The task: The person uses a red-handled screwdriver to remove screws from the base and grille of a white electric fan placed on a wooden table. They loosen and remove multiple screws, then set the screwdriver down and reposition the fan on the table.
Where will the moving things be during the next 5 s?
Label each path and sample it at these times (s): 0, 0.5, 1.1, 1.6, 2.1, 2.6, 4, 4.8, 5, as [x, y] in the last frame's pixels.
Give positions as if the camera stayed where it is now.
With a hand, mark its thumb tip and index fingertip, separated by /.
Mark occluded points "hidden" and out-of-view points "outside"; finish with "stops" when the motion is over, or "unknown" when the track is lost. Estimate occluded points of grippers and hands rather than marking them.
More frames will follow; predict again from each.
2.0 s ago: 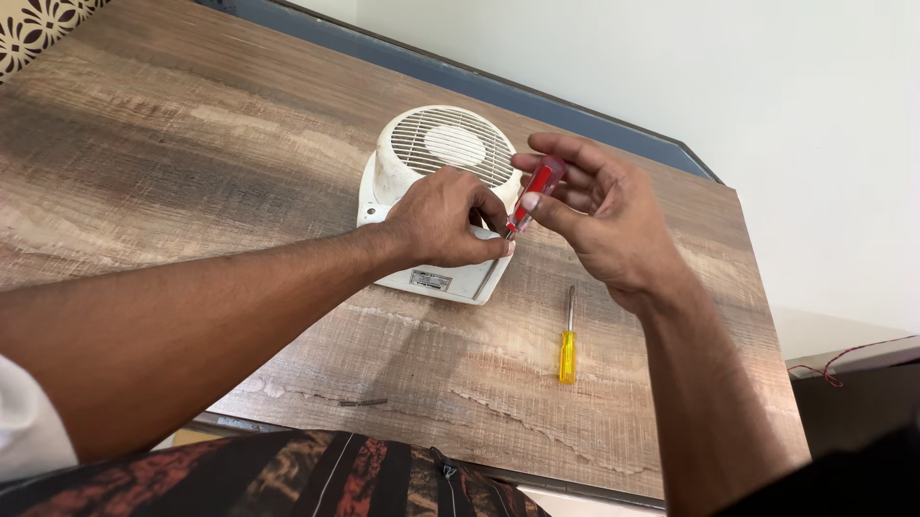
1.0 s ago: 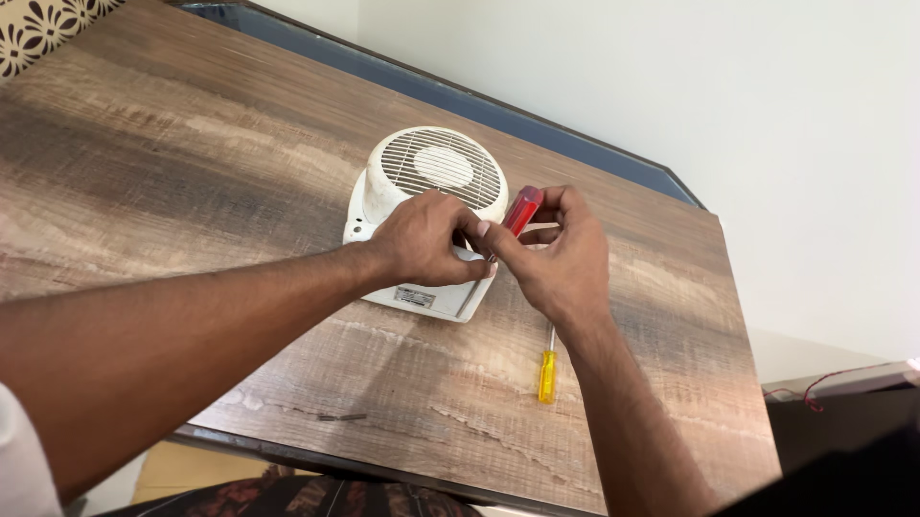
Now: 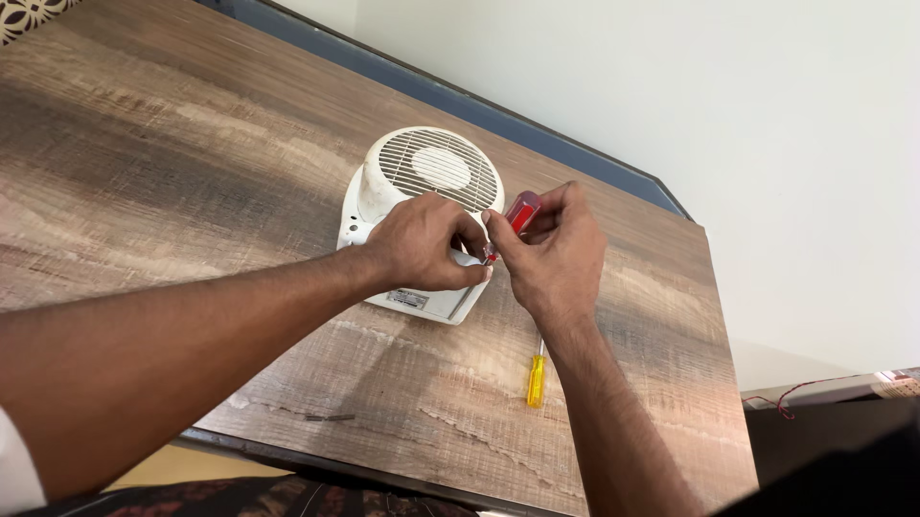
right hand: [493, 215]/[529, 214] [484, 206]/[527, 216] [484, 234]/[511, 203] [502, 221]/[526, 204] [491, 212]/[525, 208] [502, 219]/[520, 192] [506, 213]/[538, 208] [513, 229]/[512, 194] [514, 216]/[525, 191]

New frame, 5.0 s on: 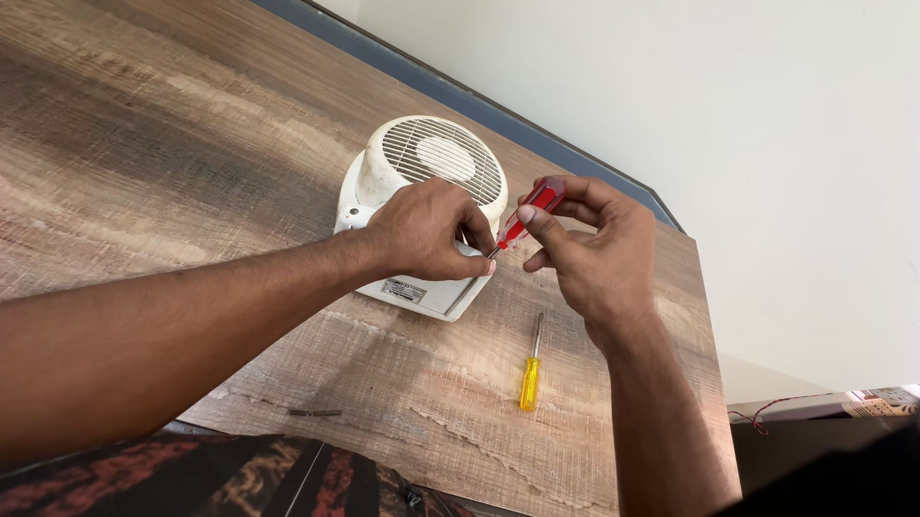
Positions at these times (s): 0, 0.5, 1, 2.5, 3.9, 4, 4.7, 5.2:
right hand: [524, 214]/[537, 189] [497, 208]/[535, 223] [502, 227]/[529, 200] [526, 215]/[526, 188] [517, 205]/[551, 202] [515, 201]/[555, 195] [516, 217]/[519, 192] [513, 216]/[546, 218]

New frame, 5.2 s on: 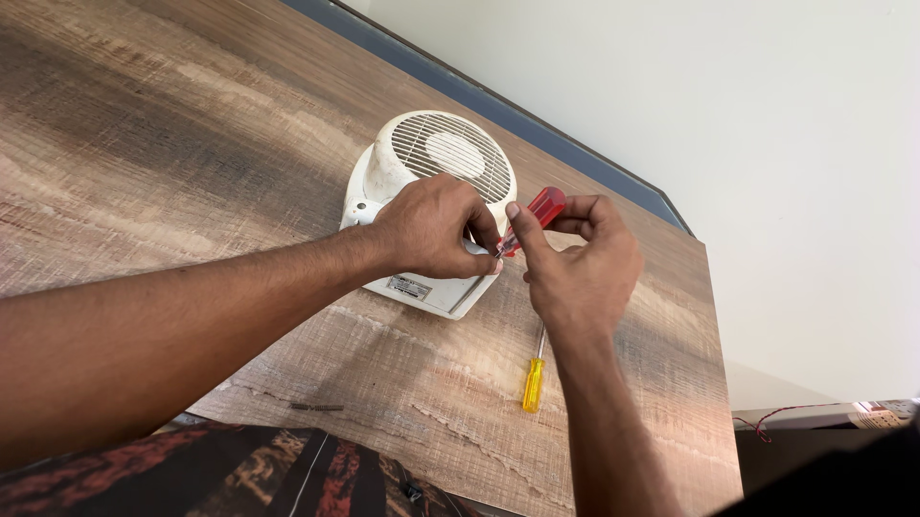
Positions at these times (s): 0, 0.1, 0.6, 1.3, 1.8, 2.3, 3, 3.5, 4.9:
red-handled screwdriver: [535, 217] [535, 218] [529, 218] [535, 218] [578, 166] [548, 167] [467, 211] [476, 209] [472, 206]
left hand: [490, 269]/[483, 251] [490, 269]/[483, 254] [489, 269]/[479, 252] [462, 255]/[472, 220] [422, 261]/[417, 220] [463, 280]/[454, 236] [452, 262]/[448, 248] [450, 262]/[443, 247] [452, 262]/[441, 244]
right hand: [523, 216]/[556, 219] [516, 202]/[554, 214] [508, 228]/[527, 214] [504, 252]/[513, 248] [552, 190]/[558, 187] [514, 185]/[518, 174] [453, 231]/[465, 198] [452, 204]/[492, 203] [451, 190]/[487, 189]

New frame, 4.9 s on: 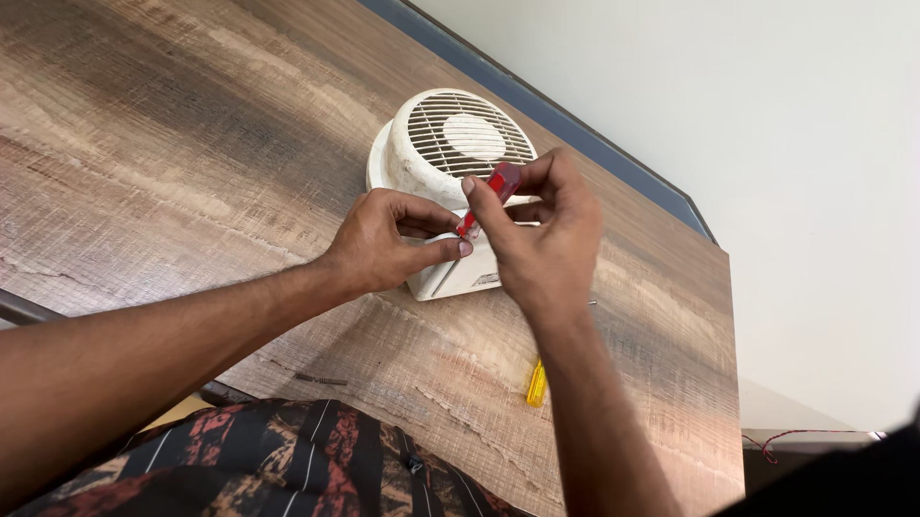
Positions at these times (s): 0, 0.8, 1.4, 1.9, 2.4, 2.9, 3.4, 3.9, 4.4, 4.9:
right hand: [470, 179]/[507, 180] [464, 206]/[506, 218] [470, 219]/[478, 182] [462, 182]/[499, 194] [463, 184]/[502, 197] [472, 218]/[477, 153] [458, 182]/[501, 192] [463, 216]/[498, 153] [475, 212]/[486, 177] [456, 188]/[488, 193]

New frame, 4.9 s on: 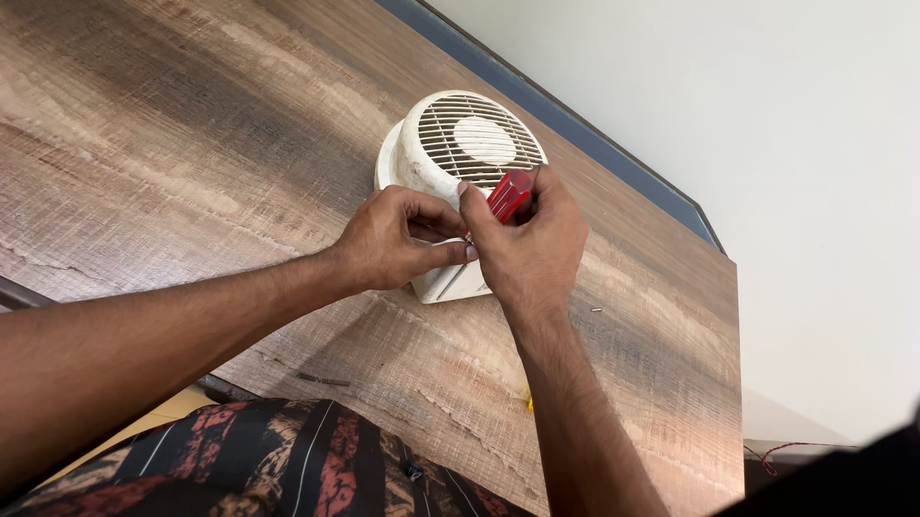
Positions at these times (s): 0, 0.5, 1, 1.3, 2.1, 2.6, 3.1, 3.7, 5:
right hand: [470, 188]/[501, 194] [497, 229]/[503, 161] [474, 197]/[503, 195] [479, 188]/[498, 210] [494, 216]/[493, 172] [482, 178]/[507, 190] [488, 219]/[515, 165] [488, 206]/[505, 179] [492, 204]/[512, 176]

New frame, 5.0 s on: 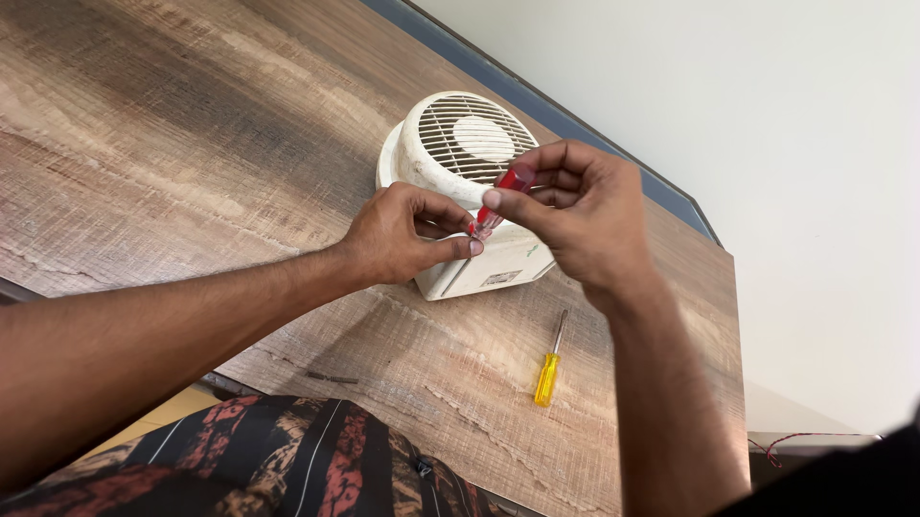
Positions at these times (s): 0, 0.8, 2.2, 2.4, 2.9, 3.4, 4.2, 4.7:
right hand: [493, 200]/[511, 172] [492, 213]/[519, 167] [510, 197]/[539, 159] [513, 215]/[505, 159] [481, 186]/[503, 196] [469, 194]/[510, 195] [485, 204]/[500, 176] [479, 163]/[506, 200]

